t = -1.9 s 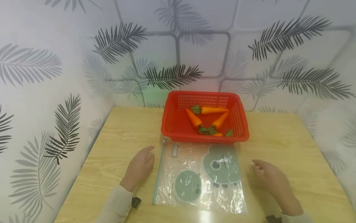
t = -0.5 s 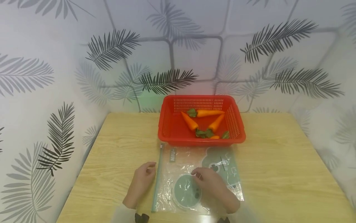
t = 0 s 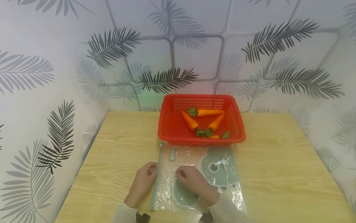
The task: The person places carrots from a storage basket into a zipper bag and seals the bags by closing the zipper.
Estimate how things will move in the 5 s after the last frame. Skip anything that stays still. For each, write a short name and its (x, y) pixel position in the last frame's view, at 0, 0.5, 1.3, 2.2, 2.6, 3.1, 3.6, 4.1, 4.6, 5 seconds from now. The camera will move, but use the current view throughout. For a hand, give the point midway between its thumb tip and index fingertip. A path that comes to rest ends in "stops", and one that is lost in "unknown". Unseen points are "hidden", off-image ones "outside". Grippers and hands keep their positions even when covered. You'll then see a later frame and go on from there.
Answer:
clear zipper bag with green cartoon print: (199, 177) (199, 177) (200, 178) (201, 178) (202, 178) (205, 179) (205, 180) (198, 183) (195, 183) (192, 183)
right hand: (177, 169) (171, 171) (168, 169) (169, 169) (169, 170) (171, 168) (173, 169) (170, 171) (168, 168) (170, 165)

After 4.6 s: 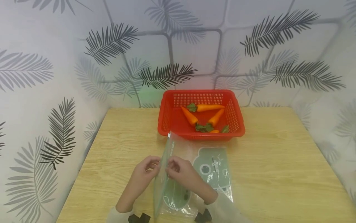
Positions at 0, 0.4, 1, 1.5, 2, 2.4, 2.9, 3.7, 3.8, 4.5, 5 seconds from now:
clear zipper bag with green cartoon print: (195, 177) (191, 177) (186, 176) (178, 182) (173, 178) (162, 167) (148, 157) (154, 166) (154, 167) (157, 177) (158, 176)
left hand: (164, 158) (165, 158) (159, 155) (148, 142) (138, 140) (127, 140) (120, 139) (151, 164) (154, 167) (173, 161) (180, 157)
right hand: (168, 163) (170, 160) (168, 157) (164, 160) (169, 158) (172, 151) (181, 141) (179, 149) (180, 150) (179, 157) (182, 157)

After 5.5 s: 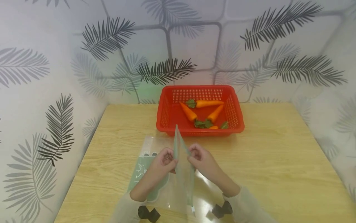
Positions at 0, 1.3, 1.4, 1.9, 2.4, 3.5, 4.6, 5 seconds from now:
clear zipper bag with green cartoon print: (160, 173) (156, 168) (155, 168) (154, 167) (158, 169) (157, 162) (164, 163) (163, 162)
left hand: (178, 155) (144, 142) (143, 141) (147, 142) (160, 147) (153, 143) (161, 154) (159, 152)
right hand: (188, 152) (195, 148) (196, 148) (196, 150) (194, 149) (192, 146) (194, 144) (194, 144)

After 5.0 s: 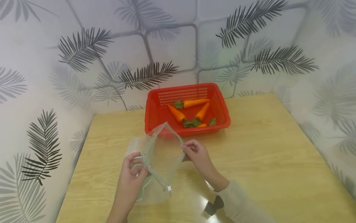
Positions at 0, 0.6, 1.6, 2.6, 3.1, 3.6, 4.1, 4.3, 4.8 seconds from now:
clear zipper bag with green cartoon print: (153, 166) (144, 166) (143, 164) (140, 162) (140, 162) (141, 161) (139, 159) (138, 157) (139, 155)
left hand: (148, 156) (150, 158) (151, 152) (148, 153) (148, 153) (150, 151) (147, 150) stops
right hand: (183, 144) (180, 144) (183, 137) (183, 112) (182, 114) (181, 117) (171, 110) (172, 121) (173, 133)

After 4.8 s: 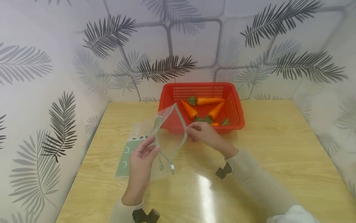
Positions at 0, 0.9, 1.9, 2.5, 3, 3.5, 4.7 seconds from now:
orange carrot with green top: (190, 110) (190, 110) (189, 110) (190, 98) (199, 100) (192, 113) (177, 123)
right hand: (186, 129) (193, 111) (192, 114) (195, 103) (207, 102) (203, 112) (185, 120)

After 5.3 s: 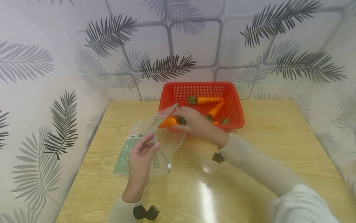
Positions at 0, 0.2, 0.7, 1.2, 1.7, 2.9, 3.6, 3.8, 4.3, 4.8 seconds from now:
orange carrot with green top: (166, 124) (162, 127) (158, 130) (155, 134) hidden hidden hidden hidden hidden hidden
orange carrot with green top: (215, 111) (215, 111) (215, 111) (215, 111) (215, 111) (215, 111) (214, 111) (213, 109) (213, 108) (219, 105)
right hand: (173, 122) (170, 124) (166, 125) (162, 130) (164, 130) (207, 104) (209, 113) (209, 112) (208, 112) (212, 112)

